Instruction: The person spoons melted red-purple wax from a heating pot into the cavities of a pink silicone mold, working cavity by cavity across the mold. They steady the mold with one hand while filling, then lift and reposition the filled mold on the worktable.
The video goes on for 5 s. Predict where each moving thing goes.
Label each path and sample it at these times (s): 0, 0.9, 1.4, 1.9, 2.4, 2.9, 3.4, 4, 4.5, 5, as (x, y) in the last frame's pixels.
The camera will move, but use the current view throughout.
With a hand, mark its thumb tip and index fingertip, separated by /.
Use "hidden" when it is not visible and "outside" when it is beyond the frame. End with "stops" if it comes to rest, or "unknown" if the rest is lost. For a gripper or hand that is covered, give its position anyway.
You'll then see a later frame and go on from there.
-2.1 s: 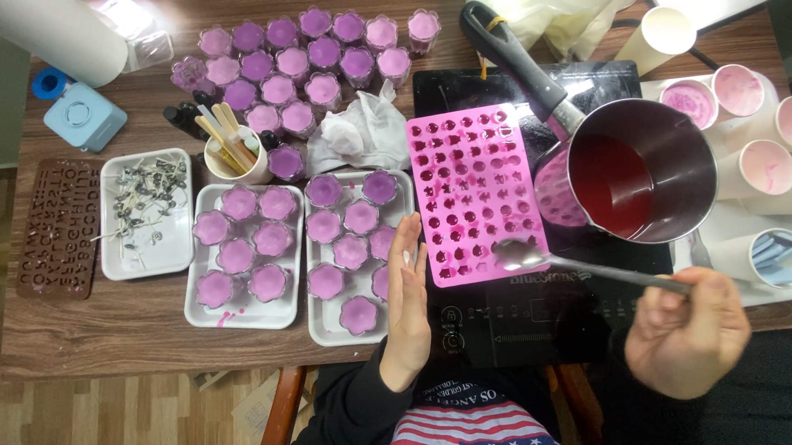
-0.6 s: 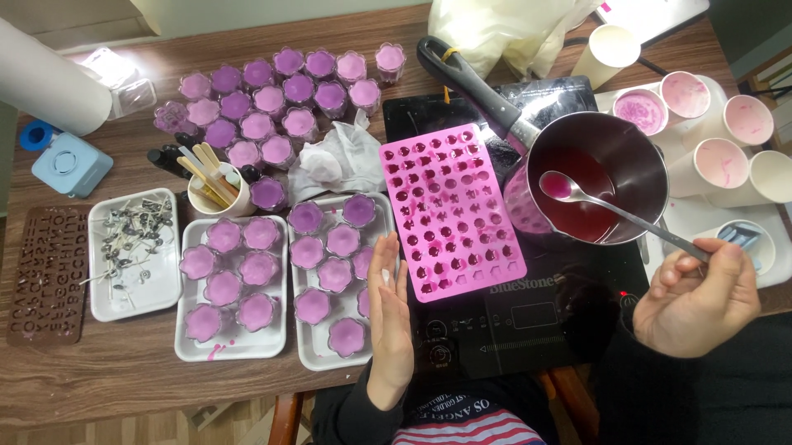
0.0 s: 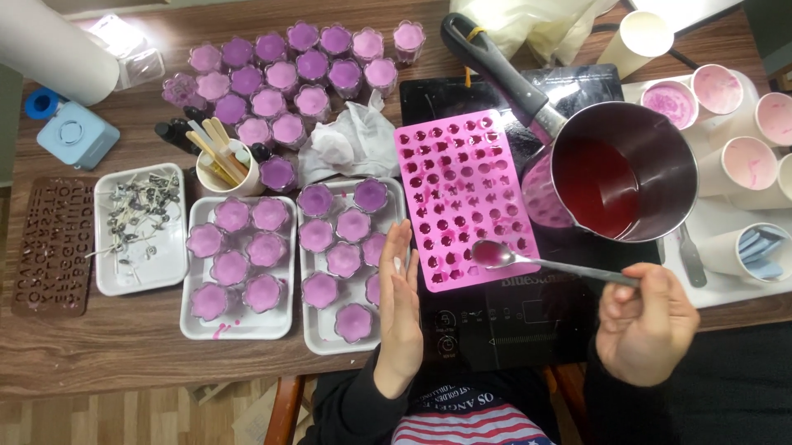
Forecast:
long metal spoon: (559, 266) (547, 277) (550, 278) (557, 275) (572, 275) (571, 279) (568, 293) (556, 307) (641, 264) (660, 219)
right hand: (661, 270)/(633, 279) (630, 271)/(603, 280) (632, 272)/(604, 282) (642, 270)/(610, 282) (661, 267)/(628, 283) (656, 273)/(623, 288) (639, 286)/(617, 297) (611, 316)/(607, 313) (775, 290)/(738, 292) (753, 240)/(712, 248)

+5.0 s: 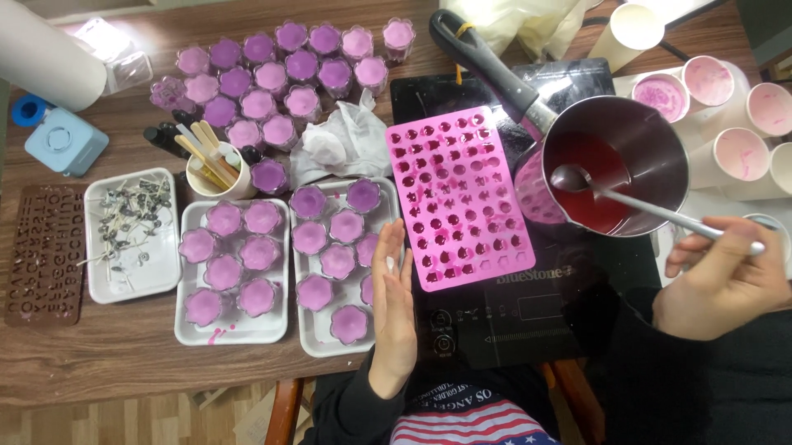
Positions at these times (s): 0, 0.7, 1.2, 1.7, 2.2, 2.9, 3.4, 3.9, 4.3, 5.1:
long metal spoon: (651, 209) (651, 199) (571, 249) (543, 263) (545, 263) (567, 261) (568, 268) (569, 279) (580, 269) (655, 201)
right hand: (742, 227)/(703, 236) (771, 229)/(725, 242) (681, 245)/(649, 261) (623, 246)/(595, 262) (621, 249)/(597, 260) (654, 247)/(621, 264) (651, 256)/(620, 272) (650, 269)/(624, 280) (671, 259)/(640, 274) (746, 241)/(706, 237)

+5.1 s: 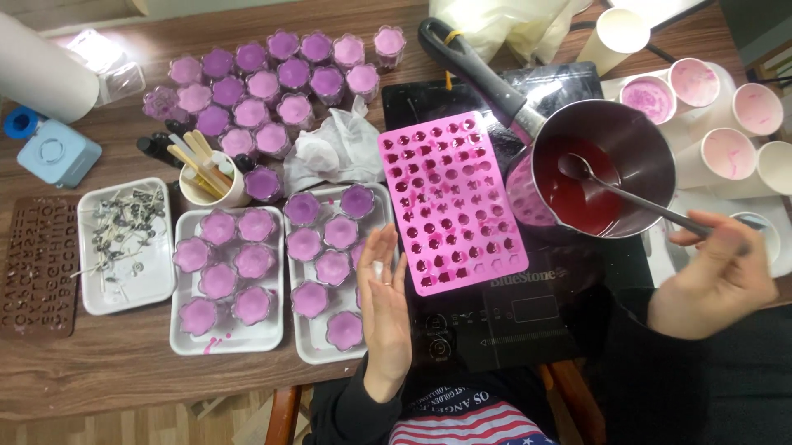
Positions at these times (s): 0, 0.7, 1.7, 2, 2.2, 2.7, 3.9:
long metal spoon: (643, 204) (620, 206) (575, 250) (569, 261) (568, 263) stops
left hand: (372, 276)/(376, 229) (401, 262)/(374, 223) (416, 270)/(395, 223) stops
right hand: (733, 243)/(694, 239) (718, 225)/(687, 234) (682, 251)/(649, 266) (664, 253)/(634, 266) (662, 252)/(630, 268) stops

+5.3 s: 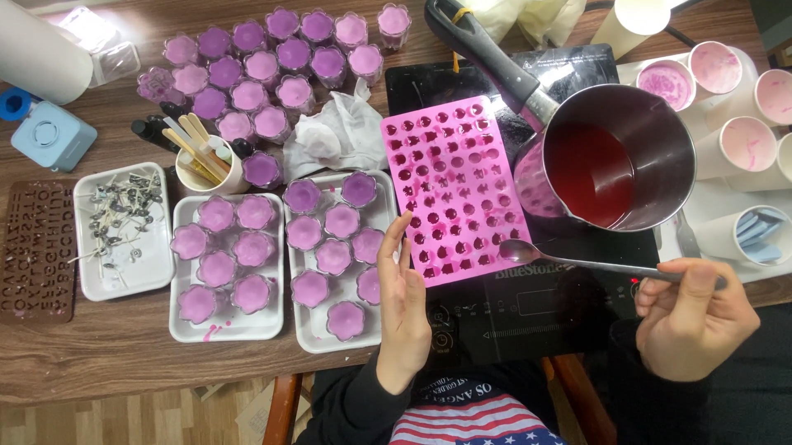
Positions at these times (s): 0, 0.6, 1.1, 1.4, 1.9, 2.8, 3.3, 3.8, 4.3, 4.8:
long metal spoon: (606, 267) (587, 292) (584, 297) (621, 272) (652, 211) (642, 216) (594, 259) (599, 260) (601, 259) (587, 258)
right hand: (705, 261)/(661, 278) (673, 316)/(650, 300) (662, 324)/(645, 312) (746, 294)/(717, 295) (733, 223)/(688, 231) (775, 239)/(724, 254) (701, 252)/(665, 268) (700, 252)/(660, 270) (705, 251)/(663, 268) (685, 246)/(645, 266)

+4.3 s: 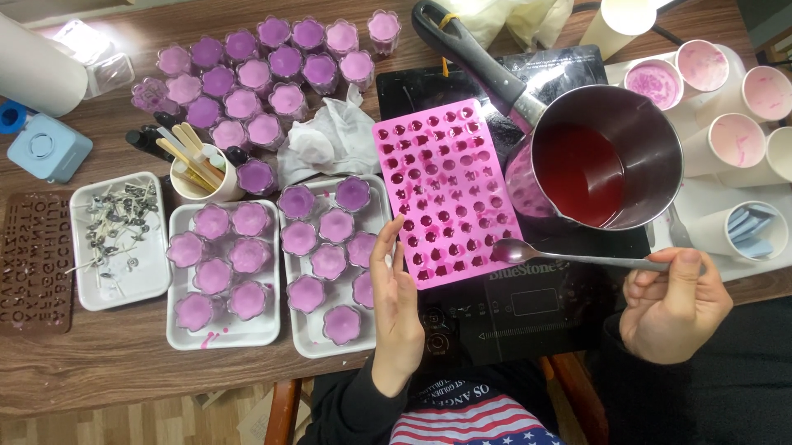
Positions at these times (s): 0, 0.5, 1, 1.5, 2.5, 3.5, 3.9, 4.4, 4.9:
long metal spoon: (594, 260) (579, 259) (580, 262) (632, 231) (658, 198) (655, 202) (630, 220) (627, 203) (637, 215)
left hand: (401, 269)/(392, 220) (399, 270)/(391, 219) (398, 269)/(389, 219) (399, 266)/(390, 219) (406, 260)/(395, 244) (395, 281)/(390, 269) (410, 277)/(396, 247) (402, 281)/(382, 234) (399, 281)/(384, 230)
right hand: (695, 250)/(655, 267) (675, 246)/(637, 265) (676, 252)/(634, 270) (761, 231)/(716, 249) (726, 222)/(691, 225) (729, 225)/(692, 229) (700, 221)/(663, 234) (737, 232)/(694, 245) (766, 239)/(718, 254)

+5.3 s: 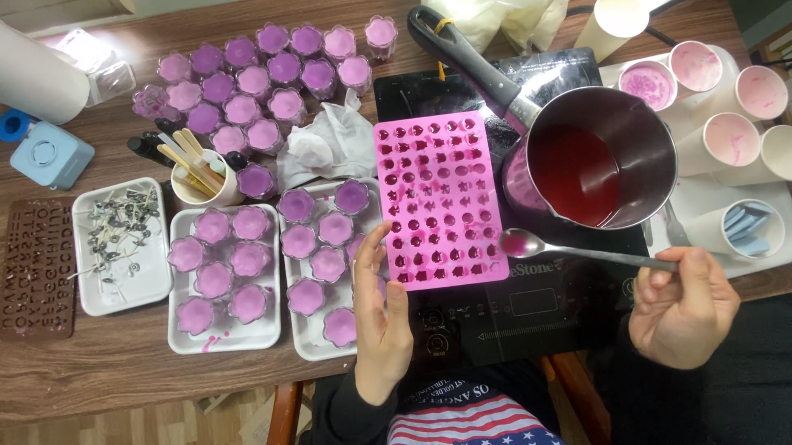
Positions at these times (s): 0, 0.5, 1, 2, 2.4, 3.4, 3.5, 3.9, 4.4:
long metal spoon: (594, 253) (583, 267) (587, 267) (593, 270) (598, 279) (582, 303) (590, 303) (589, 300) (651, 209)
left hand: (396, 274)/(381, 224) (387, 272)/(378, 221) (383, 272)/(377, 223) stops
right hand: (704, 252)/(668, 269) (681, 253)/(648, 269) (684, 255)/(647, 271) (692, 262)/(650, 277) (692, 274)/(657, 283) (663, 330)/(650, 318) (679, 333)/(662, 318) (697, 324)/(678, 314) (757, 234)/(708, 240)

